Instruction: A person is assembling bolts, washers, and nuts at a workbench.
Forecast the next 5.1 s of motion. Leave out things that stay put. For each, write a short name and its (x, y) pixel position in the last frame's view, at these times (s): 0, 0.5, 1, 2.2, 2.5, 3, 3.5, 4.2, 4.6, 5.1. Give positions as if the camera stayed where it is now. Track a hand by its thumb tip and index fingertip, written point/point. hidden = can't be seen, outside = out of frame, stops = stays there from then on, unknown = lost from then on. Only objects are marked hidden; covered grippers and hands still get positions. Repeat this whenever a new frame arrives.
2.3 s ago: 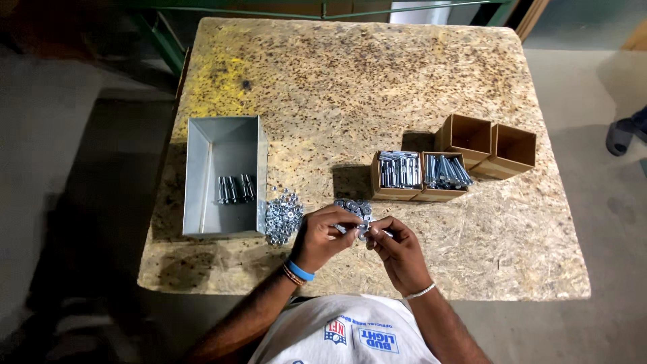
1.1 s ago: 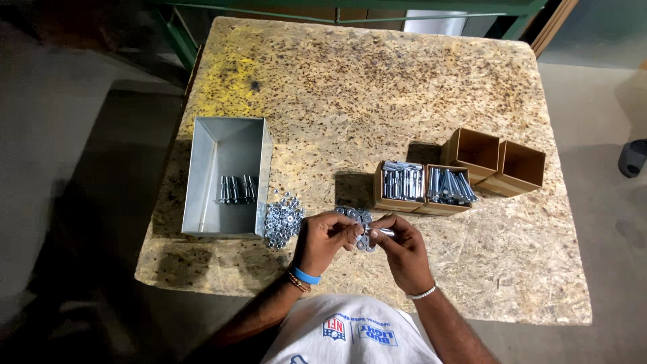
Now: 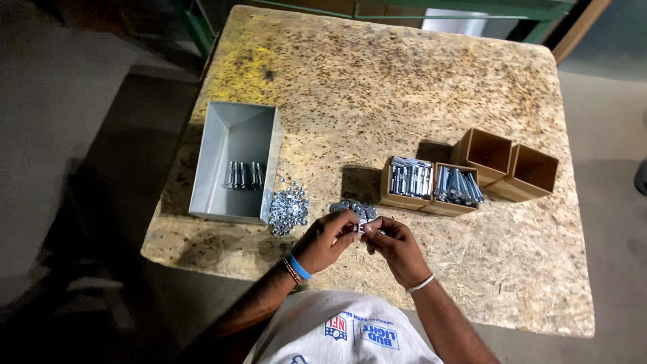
steel bolt with sleeve, washer and nut: (368, 227) (292, 212) hidden (229, 174) stops
steel bolt: hidden hidden hidden (499, 178) (486, 216) (426, 218) (382, 231) (386, 236) (383, 236) (366, 230)
steel sleeve tube: hidden hidden hidden hidden hidden (385, 194) (359, 227) hidden hidden hidden
flat steel washer: hidden hidden hidden hidden hidden hidden hidden hidden (329, 219) (357, 226)
left hand: (357, 230)/(357, 227) (294, 215)/(294, 206) (246, 181)/(251, 176) (408, 193)/(411, 170) (411, 190)/(421, 164) (393, 198)/(394, 187) (373, 231)/(370, 217) (347, 240)/(340, 230) (343, 237)/(340, 236) (355, 223)/(357, 220)
right hand: (364, 229)/(364, 232) (350, 221)/(355, 209) (470, 194)/(479, 190) (512, 185)/(517, 179) (506, 223)/(501, 225) (433, 224)/(435, 217) (390, 228)/(390, 232) (392, 236)/(391, 239) (385, 238)/(380, 232) (368, 228)/(364, 227)

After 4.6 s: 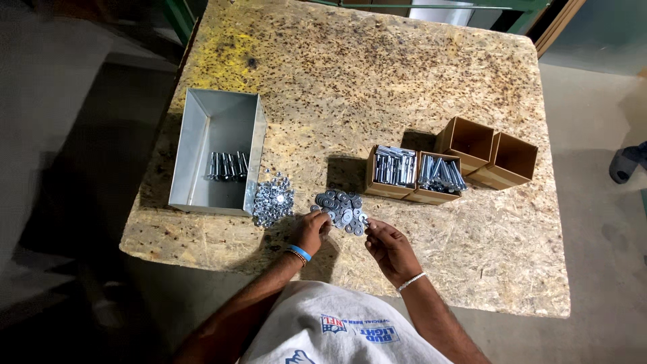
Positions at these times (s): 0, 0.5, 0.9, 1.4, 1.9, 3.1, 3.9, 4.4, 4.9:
steel bolt: (369, 224) (352, 219) (347, 217) (343, 216) (342, 210) (363, 206) (357, 210) (363, 211) (364, 212)
flat steel washer: (315, 209) (342, 215) (334, 216) (336, 208) (338, 202) (365, 202) (357, 206) (353, 210) (352, 211)
small steel nut: hidden hidden hidden hidden hidden hidden (289, 200) (345, 206) (345, 208)
left hand: (329, 228)/(327, 226) (341, 213)/(343, 209) (331, 223)/(333, 216) (336, 210)/(339, 207) (335, 204)/(337, 201) (284, 203)/(278, 200) (292, 198)/(291, 198) (340, 211)/(345, 201) (342, 209)/(344, 201)
right hand: (371, 227)/(366, 221) (354, 218)/(350, 217) (353, 210)/(350, 212) (348, 211)/(341, 212) (349, 204)/(340, 202) (374, 204)/(368, 206) (365, 208)/(365, 210) (355, 212)/(358, 209) (354, 214)/(359, 211)

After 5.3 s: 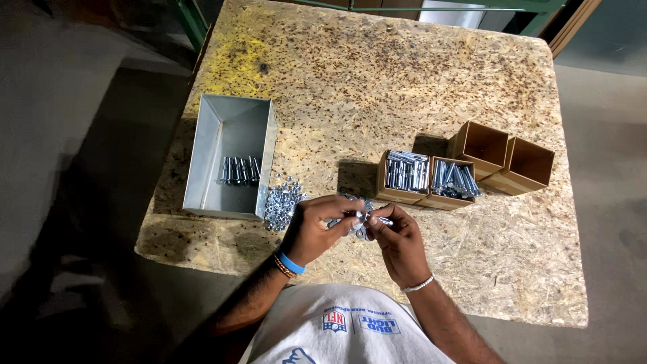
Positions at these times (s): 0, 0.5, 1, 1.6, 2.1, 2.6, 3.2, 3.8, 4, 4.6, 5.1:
steel bolt: (379, 219) (376, 219) (373, 220) (375, 216) (377, 215) (377, 212) (375, 212) (341, 220) (298, 209) hidden hidden
left hand: (361, 221)/(365, 211) (357, 221)/(361, 205) (355, 214)/(354, 219) (359, 216)/(359, 206) (357, 218)/(362, 204) (352, 212)/(356, 201) (347, 209)/(354, 209) (325, 223)/(325, 217) (297, 216)/(296, 207) (237, 178)/(242, 172) (341, 180)/(345, 177)
right hand: (367, 218)/(371, 218) (365, 220)/(368, 218) (361, 223)/(367, 219) (363, 218)/(367, 216) (364, 216)/(368, 215) (365, 213)/(369, 212) (363, 214)/(368, 211) (335, 221)/(338, 217) (336, 215)/(343, 194) (455, 198)/(462, 189) (448, 186)/(452, 188)

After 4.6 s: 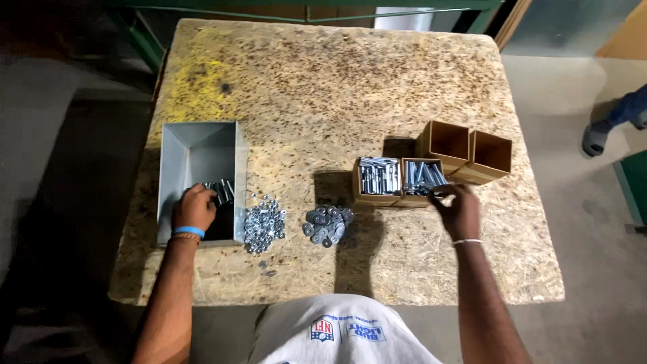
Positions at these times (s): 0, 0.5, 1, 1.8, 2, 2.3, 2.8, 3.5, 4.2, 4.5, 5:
steel bolt: hidden hidden (428, 223) (381, 221) (361, 228) (345, 245) (369, 239) (359, 241) (348, 238) (357, 234) (358, 235)
steel sleeve tube: hidden hidden (367, 159) (343, 220) (334, 228) (345, 243) hidden hidden hidden hidden hidden
flat steel washer: hidden hidden hidden hidden hidden hidden (311, 230) (309, 224) (343, 233) (356, 228) (357, 230)
left hand: (213, 204)/(217, 197) (318, 193)/(322, 190) (365, 161)/(363, 153) (334, 223)/(332, 214) (329, 233)/(326, 225) (343, 238)/(343, 228) (315, 234)/(309, 229) (306, 230)/(309, 224) (340, 240)/(345, 235) (299, 220)/(298, 213) (298, 210)/(294, 207)
right hand: (430, 197)/(435, 187) (422, 186)/(426, 187) (443, 231)/(439, 228) (379, 223)/(379, 220) (367, 227)/(365, 226) (353, 235)/(334, 230) (373, 237)/(368, 237) (360, 235)/(352, 233) (351, 227)/(346, 236) (363, 226)/(355, 233) (368, 227)/(362, 234)

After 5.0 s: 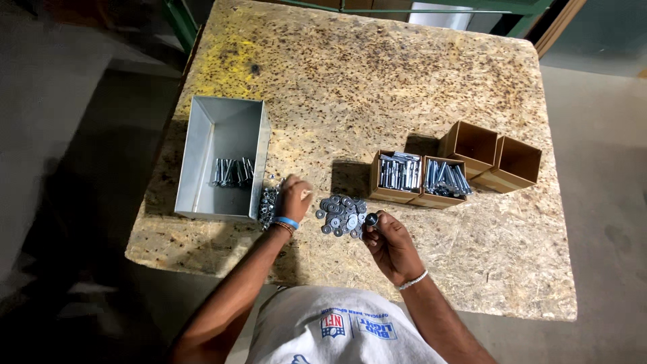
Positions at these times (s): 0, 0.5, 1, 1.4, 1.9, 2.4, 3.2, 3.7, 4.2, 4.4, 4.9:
steel bolt: (372, 223) (376, 221) (374, 222) (374, 217) (369, 216) (336, 225) hidden hidden hidden hidden hidden
small steel nut: (306, 193) (368, 218) (365, 220) (367, 214) hidden hidden hidden hidden hidden hidden hidden
steel bolt: hidden hidden hidden hidden hidden hidden hidden hidden (471, 171) (474, 189) (410, 216)
left hand: (313, 195)/(310, 191) (366, 220)/(370, 210) (362, 220)/(369, 215) (358, 217)/(369, 213) (356, 210)/(355, 212) (329, 226)/(331, 225) (238, 179)/(241, 179) (295, 169)/(297, 170) (401, 189)/(400, 163) (403, 193)/(409, 168) (386, 210)/(386, 198)
right hand: (382, 217)/(376, 223) (381, 216)/(382, 223) (375, 217)/(378, 223) (374, 214)/(375, 220) (368, 214)/(369, 218) (342, 221)/(345, 226) (440, 196)/(448, 197) (449, 192)/(461, 179) (481, 176)/(483, 173) (487, 200)/(480, 198) (416, 214)/(414, 213)

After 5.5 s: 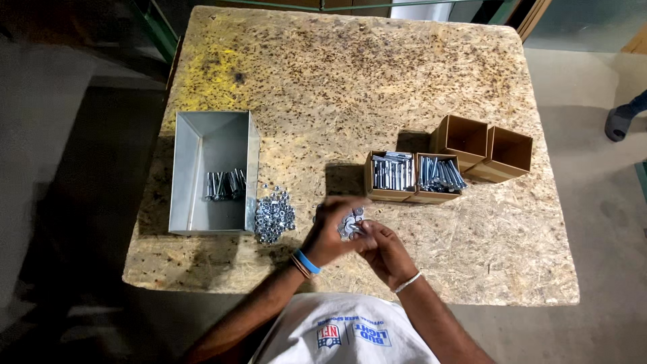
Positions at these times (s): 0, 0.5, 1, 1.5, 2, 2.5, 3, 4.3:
steel bolt: (364, 229) (387, 227) (359, 228) (370, 223) stops
flat steel washer: hidden hidden (354, 221) (366, 215) (368, 217) (359, 223) (357, 226) (355, 220)
left hand: (369, 236)/(366, 206) (334, 228)/(329, 223) (352, 221)/(355, 218) (299, 214)/(293, 210) (303, 207)/(302, 204) (355, 225)/(354, 215) (353, 226)/(353, 220) (344, 221)/(348, 213)
right hand: (369, 223)/(357, 225) (388, 225)/(390, 230) (362, 222)/(361, 228) (373, 216)/(367, 220) (376, 217)/(373, 221) (364, 222)/(362, 224) (360, 224)/(358, 225) (358, 220)/(358, 219)

